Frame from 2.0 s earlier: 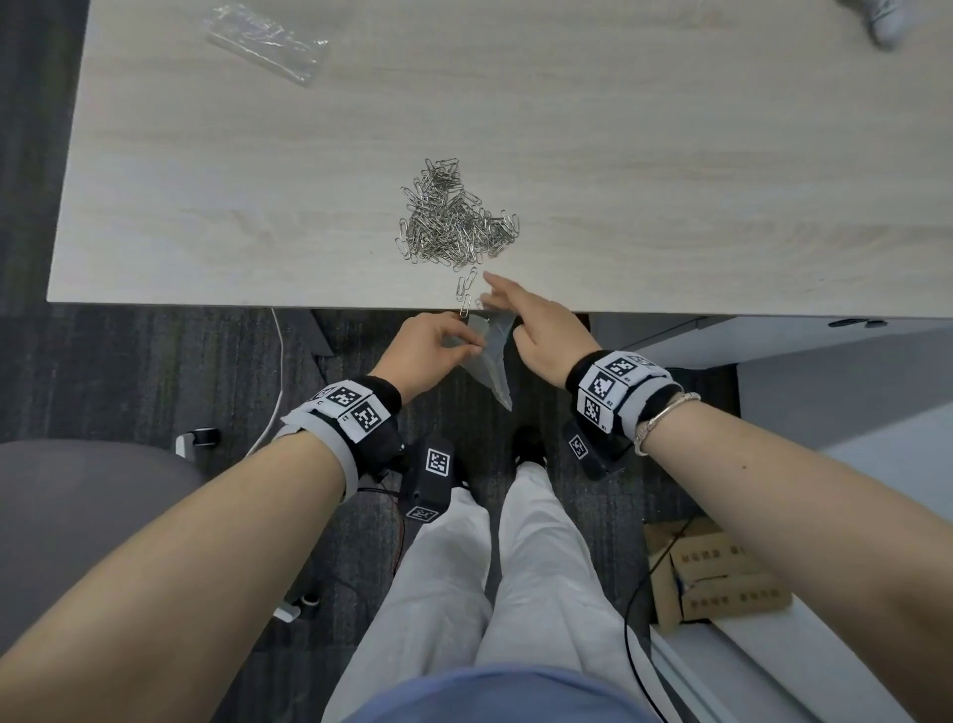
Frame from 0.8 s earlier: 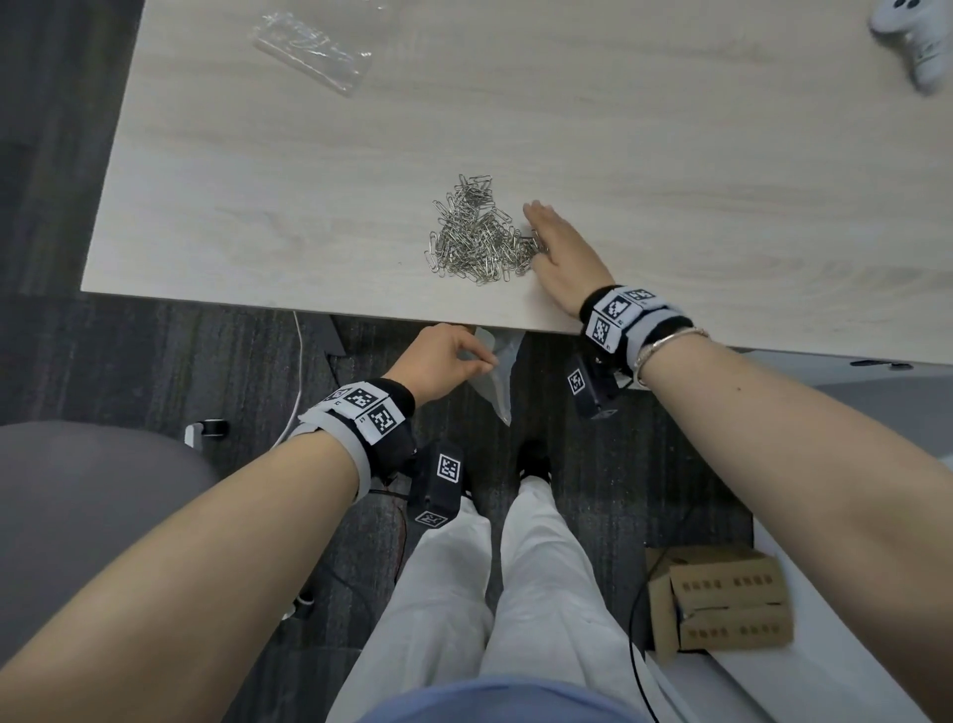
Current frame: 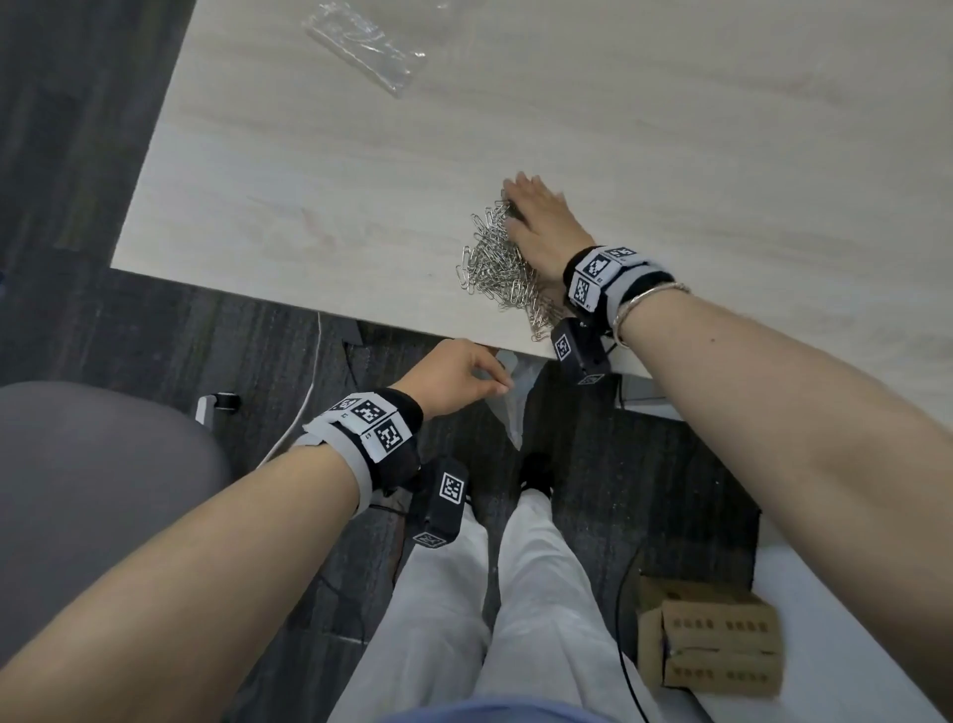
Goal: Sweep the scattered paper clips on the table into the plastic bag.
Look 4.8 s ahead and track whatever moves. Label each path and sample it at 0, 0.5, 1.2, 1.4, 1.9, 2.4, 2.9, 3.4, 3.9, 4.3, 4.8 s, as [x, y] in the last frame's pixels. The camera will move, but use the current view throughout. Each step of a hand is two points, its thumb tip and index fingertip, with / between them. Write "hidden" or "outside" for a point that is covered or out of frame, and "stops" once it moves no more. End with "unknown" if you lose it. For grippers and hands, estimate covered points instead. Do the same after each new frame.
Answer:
clear zip bag with blue seal: [514, 394] [519, 392] [519, 392] [523, 393] [544, 392] [540, 403] [534, 403] [532, 404] [521, 397] [529, 399] [536, 400]
pile of silver paper clips: [499, 264] [489, 286] [495, 290] [518, 292] [523, 292] [518, 292] [517, 294] [517, 289] [510, 285] [509, 294] [510, 297]
left hand: [508, 386]/[510, 386] [507, 384]/[510, 383] [506, 388]/[510, 386] [513, 395]/[515, 393] [528, 394]/[532, 392] [533, 391]/[537, 389] [528, 393]/[533, 393] [523, 396]/[526, 394] [514, 393]/[517, 391] [521, 393]/[526, 393] [529, 392]/[534, 392]
right hand: [509, 222]/[510, 182] [502, 280]/[493, 248] [488, 301]/[472, 273] [557, 271]/[546, 228] [598, 350]/[578, 283] [561, 400]/[540, 334] [570, 378]/[541, 313] [563, 398]/[526, 339] [577, 317]/[560, 251] [568, 344]/[551, 281] [579, 379]/[566, 308]

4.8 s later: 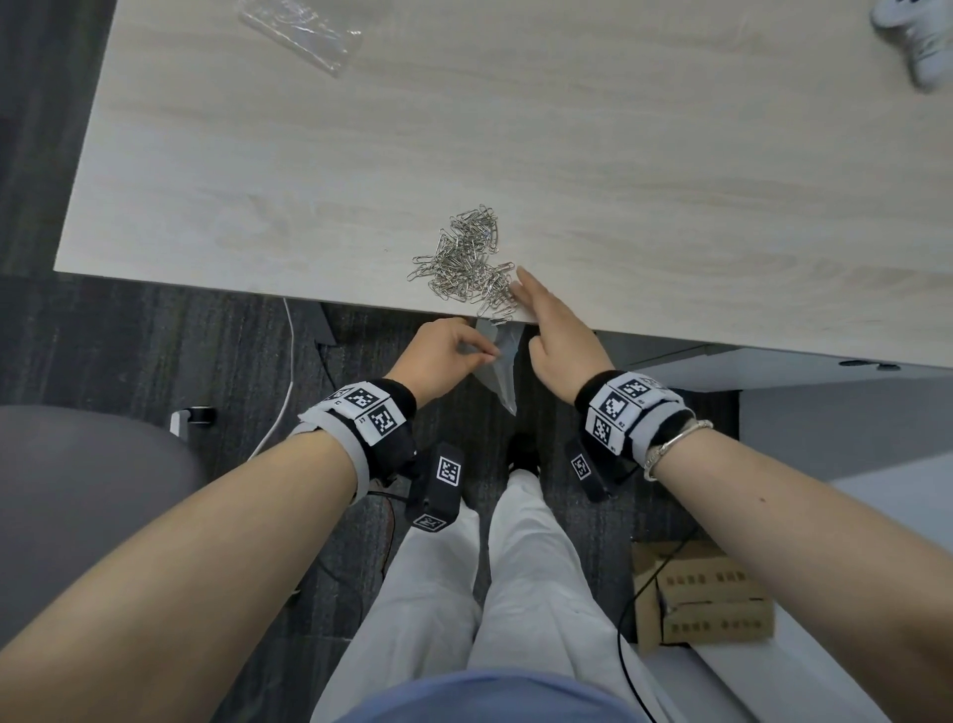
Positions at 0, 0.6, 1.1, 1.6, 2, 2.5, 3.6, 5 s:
clear zip bag with blue seal: [502, 362] [496, 362] [493, 365] [490, 370] [486, 366] stops
left hand: [494, 355]/[499, 354] [492, 356]/[494, 355] [487, 356]/[490, 356] [480, 356]/[485, 356] [479, 358]/[484, 357] [475, 357]/[481, 358] [483, 355]/[486, 355] [471, 354]/[476, 353]
right hand: [541, 336]/[522, 268] [538, 318]/[520, 250] [539, 331]/[508, 268] [528, 349]/[493, 286] [518, 330]/[485, 262] [519, 354]/[476, 299] [536, 302]/[513, 232] [512, 362]/[482, 295]

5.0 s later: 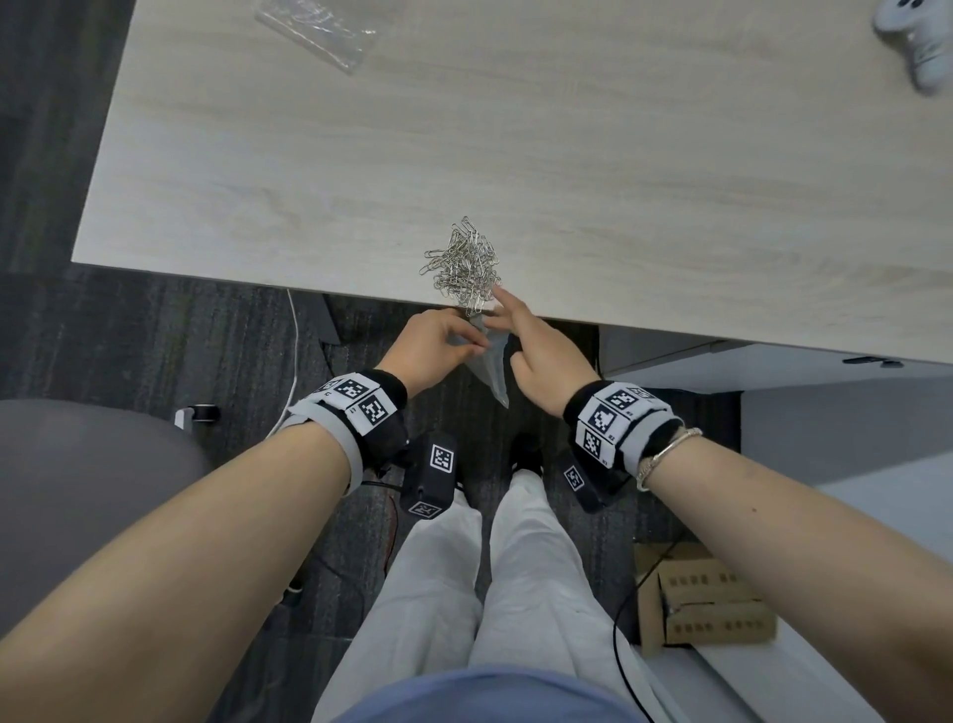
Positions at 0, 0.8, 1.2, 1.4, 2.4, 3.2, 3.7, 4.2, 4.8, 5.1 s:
clear zip bag with blue seal: [491, 359] [470, 360] [476, 357] [474, 360] [463, 363] [468, 352] [472, 361] [460, 355] [447, 355] [443, 358]
pile of silver paper clips: [465, 267] [452, 267] [466, 276] [465, 276] [454, 262] [457, 275] [448, 276] [445, 279] [434, 292] [428, 295]
left hand: [483, 346]/[487, 346] [468, 346]/[469, 345] [468, 344]/[471, 344] [469, 344]/[472, 344] [458, 349]/[460, 346] [462, 341]/[466, 340] [464, 343]/[469, 343] [456, 347]/[458, 345] [441, 344]/[444, 341] [441, 344]/[444, 341]
right hand: [523, 355]/[495, 288] [475, 295]/[441, 256] [535, 272]/[512, 231] [532, 294]/[510, 257] [479, 298]/[423, 265] [501, 310]/[487, 241] [490, 353]/[467, 281] [469, 254]/[458, 206] [457, 293]/[421, 251] [453, 308]/[414, 267]

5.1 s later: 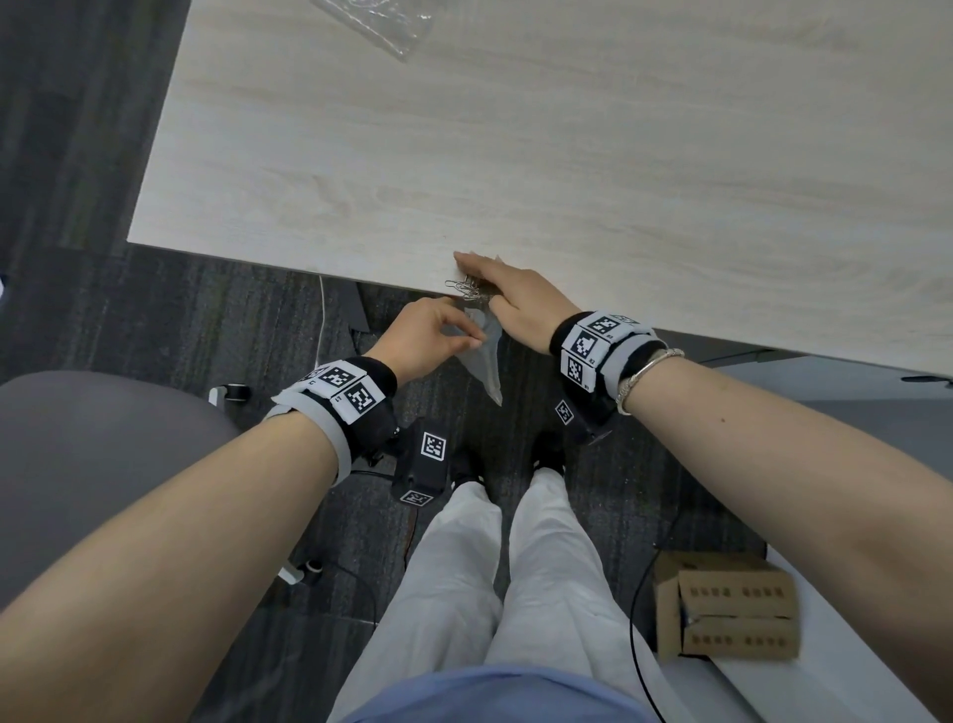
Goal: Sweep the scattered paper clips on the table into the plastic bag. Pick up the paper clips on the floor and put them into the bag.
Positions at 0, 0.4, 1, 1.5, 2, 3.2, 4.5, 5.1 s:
clear zip bag with blue seal: [484, 355] [491, 350] [503, 354] [487, 352] [473, 354] [642, 385] [654, 457] [629, 442]
left hand: [483, 341]/[486, 337] [483, 337]/[485, 338] [493, 337]/[496, 335] [485, 337]/[487, 336] [471, 336]/[476, 334] [618, 413]/[625, 414] [636, 458]/[641, 456] [611, 443]/[616, 441]
right hand: [498, 304]/[460, 260] [545, 319]/[533, 250] [525, 350]/[505, 283] [505, 311]/[472, 240] [494, 326]/[454, 266] [684, 415]/[649, 392] [652, 491]/[651, 470] [612, 483]/[614, 471]

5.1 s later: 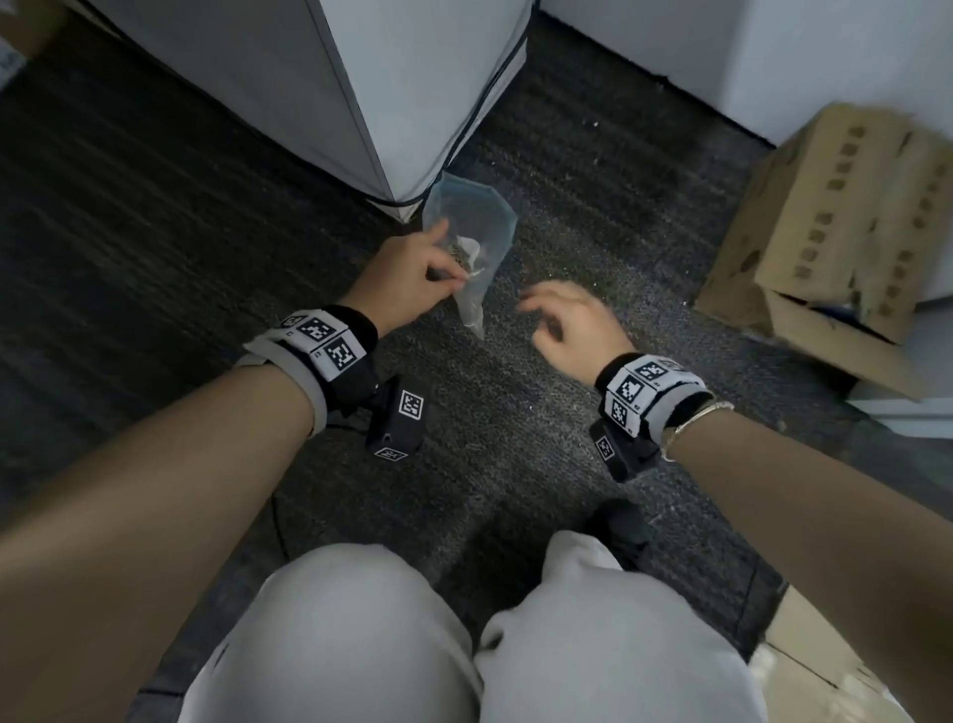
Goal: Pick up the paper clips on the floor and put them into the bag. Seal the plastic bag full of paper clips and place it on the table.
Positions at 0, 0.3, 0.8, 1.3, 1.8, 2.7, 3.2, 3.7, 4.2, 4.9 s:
clear zip bag with blue seal: [472, 249] [467, 263] [452, 271] [456, 273] [477, 266] hidden hidden hidden hidden hidden
single silver paper clip: [475, 447] [475, 447] [488, 393] [504, 326] [524, 244] hidden hidden hidden hidden hidden
left hand: [457, 288]/[461, 277] [458, 301]/[462, 292] [438, 312]/[440, 302] [445, 317]/[449, 306] [464, 298]/[469, 288] unknown
right hand: [540, 325]/[521, 309] [505, 430]/[493, 426] [474, 450]/[473, 431] [473, 443]/[472, 440] [537, 250]/[531, 243] unknown

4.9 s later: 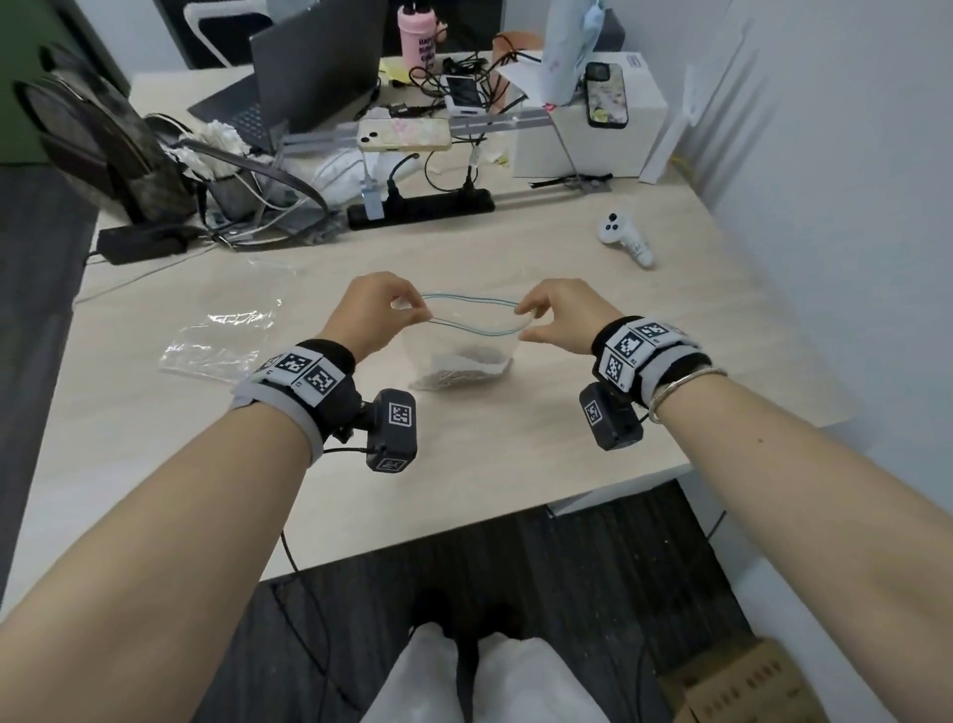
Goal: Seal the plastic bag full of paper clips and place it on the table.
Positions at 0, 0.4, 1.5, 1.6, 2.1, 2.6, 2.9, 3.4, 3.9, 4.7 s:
clear zip bag with blue seal: [465, 340] [464, 353] [483, 366] [483, 364] [479, 367] [478, 368] [478, 368] [478, 366] [453, 304] [443, 377]
pile of silver paper clips: [460, 377] [463, 391] [487, 397] [488, 397] [486, 398] [484, 401] [481, 403] [477, 401] [454, 331] [457, 426]
left hand: [430, 312]/[421, 313] [405, 302]/[394, 294] [500, 323]/[494, 325] [492, 326]/[486, 327] [481, 330]/[473, 329] [457, 327]/[446, 331] [433, 327]/[425, 334] [418, 318]/[413, 324] [383, 272]/[380, 278] [375, 319]/[378, 322]
right hand: [519, 334]/[518, 320] [522, 312]/[522, 287] [511, 322]/[512, 323] [517, 321]/[517, 324] [507, 320]/[508, 323] [512, 321]/[512, 324] [530, 319]/[529, 319] [541, 319]/[542, 321] [520, 268]/[517, 266] [491, 306]/[486, 303]

